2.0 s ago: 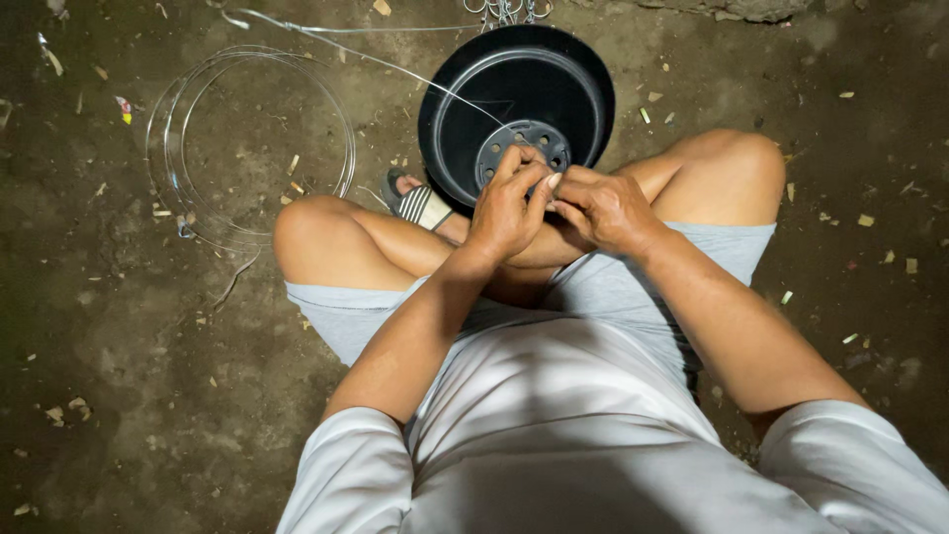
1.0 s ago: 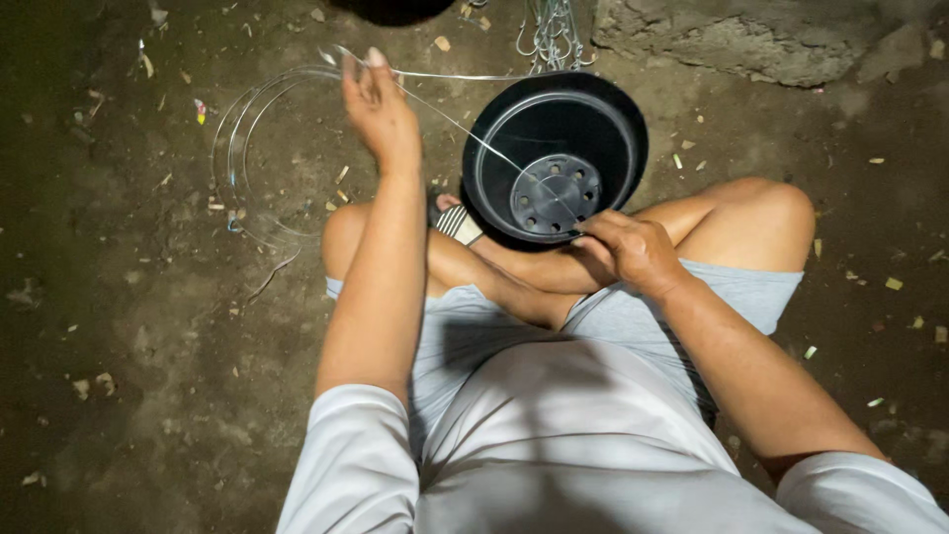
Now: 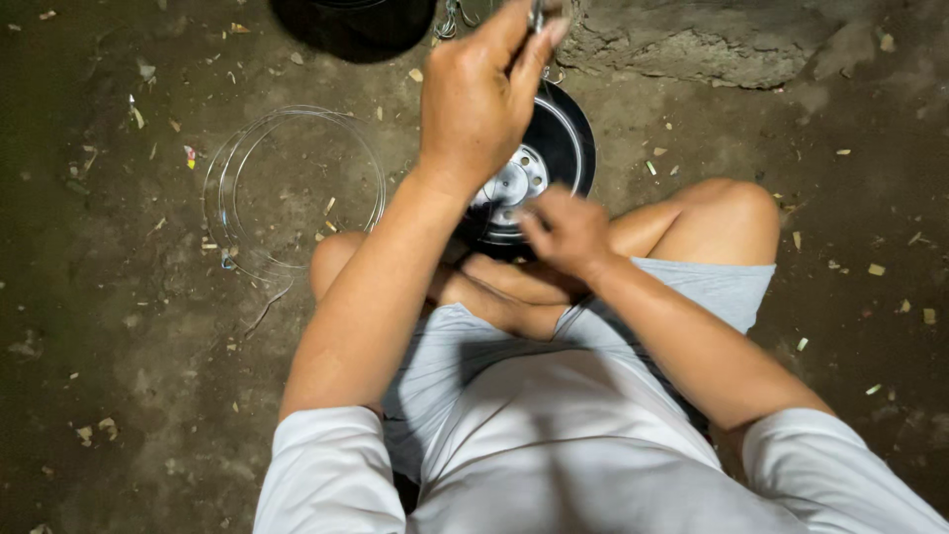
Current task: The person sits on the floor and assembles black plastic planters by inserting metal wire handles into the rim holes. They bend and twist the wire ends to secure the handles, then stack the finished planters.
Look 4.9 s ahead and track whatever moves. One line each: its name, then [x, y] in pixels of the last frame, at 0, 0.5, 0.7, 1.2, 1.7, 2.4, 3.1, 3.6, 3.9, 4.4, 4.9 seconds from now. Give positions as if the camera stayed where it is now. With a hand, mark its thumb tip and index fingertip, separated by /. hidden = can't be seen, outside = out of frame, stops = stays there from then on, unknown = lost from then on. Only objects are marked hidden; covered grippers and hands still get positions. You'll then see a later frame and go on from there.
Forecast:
black plastic planter: [526, 166] [506, 170] [512, 178] [515, 179] [527, 174] [532, 159] [515, 174] [503, 172] stops
metal wire hanger with hook: [531, 67] [564, 105] [541, 110] [529, 126] [564, 113] [593, 243] [530, 142] [525, 152] [531, 166] [527, 171] [526, 155]
left hand: [559, 24]/[550, 16] [571, 106]/[577, 57] [566, 109]/[567, 62] [566, 122]/[562, 72] [566, 132]/[576, 103] [575, 263]/[589, 248] [516, 175]/[515, 138] [476, 206]/[486, 187] [456, 202]/[464, 185] [467, 205]/[470, 169] [543, 178]/[543, 140]
right hand: [514, 212]/[523, 206] [540, 154]/[551, 153] [537, 177]/[540, 168] [549, 224]/[546, 175] [593, 179]/[585, 146] [610, 168]/[621, 161] [574, 117]/[577, 96] [517, 151]/[538, 159] [527, 162]/[544, 165] [518, 164]/[539, 170] [555, 198]/[557, 169]

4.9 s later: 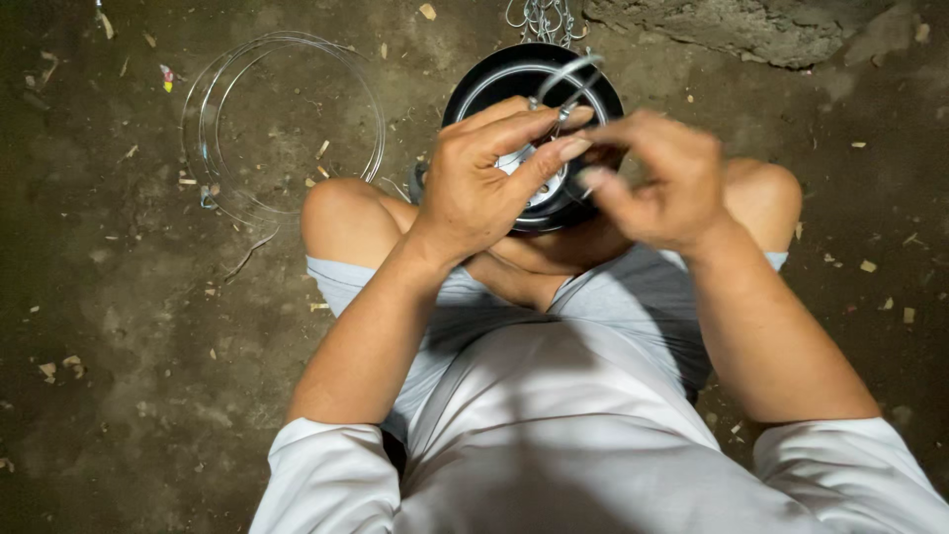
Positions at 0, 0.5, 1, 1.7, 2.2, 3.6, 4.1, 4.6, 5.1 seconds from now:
black plastic planter: [532, 135] [532, 132] [526, 137] [514, 151] [477, 67] [203, 278] [191, 298] [163, 347] [167, 350]
metal wire hanger with hook: [558, 122] [539, 163] [551, 112] [511, 68] [415, 78] [157, 294] [148, 300] [123, 338] [135, 342]
left hand: [574, 149]/[579, 106] [564, 161]/[576, 145] [565, 177]/[554, 96] [529, 181]/[488, 87] [401, 142]/[267, 115] [152, 386]/[132, 379] [127, 396]/[115, 396] [185, 407]/[135, 457] [371, 201]/[318, 165]
right hand: [580, 171]/[585, 139] [600, 192]/[598, 189] [627, 148]/[633, 123] [575, 90]/[580, 96] [551, 105]/[555, 108] [558, 168]/[559, 156] [554, 191]/[556, 173] [535, 224]/[539, 206] [541, 168]/[546, 166]

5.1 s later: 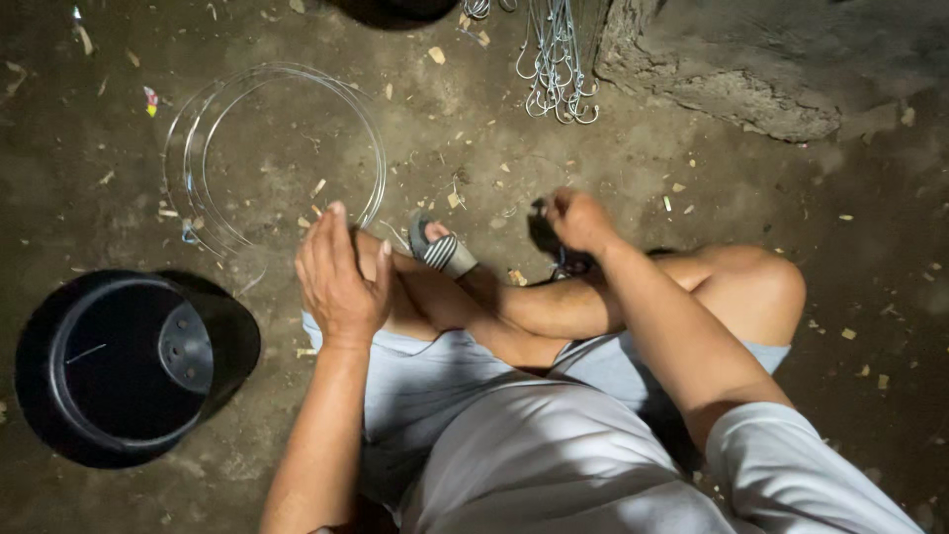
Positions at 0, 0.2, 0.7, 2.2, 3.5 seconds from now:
metal wire hanger with hook: hidden hidden hidden [508, 136] [685, 262]
left hand: [386, 246]/[334, 206] [388, 242]/[343, 201] [382, 240]/[345, 202] [478, 35]/[496, 13] [677, 300]/[678, 281]
right hand: [548, 209]/[552, 206] [554, 156]/[560, 144] [554, 106]/[552, 98] [550, 310]/[545, 314] [710, 242]/[685, 224]

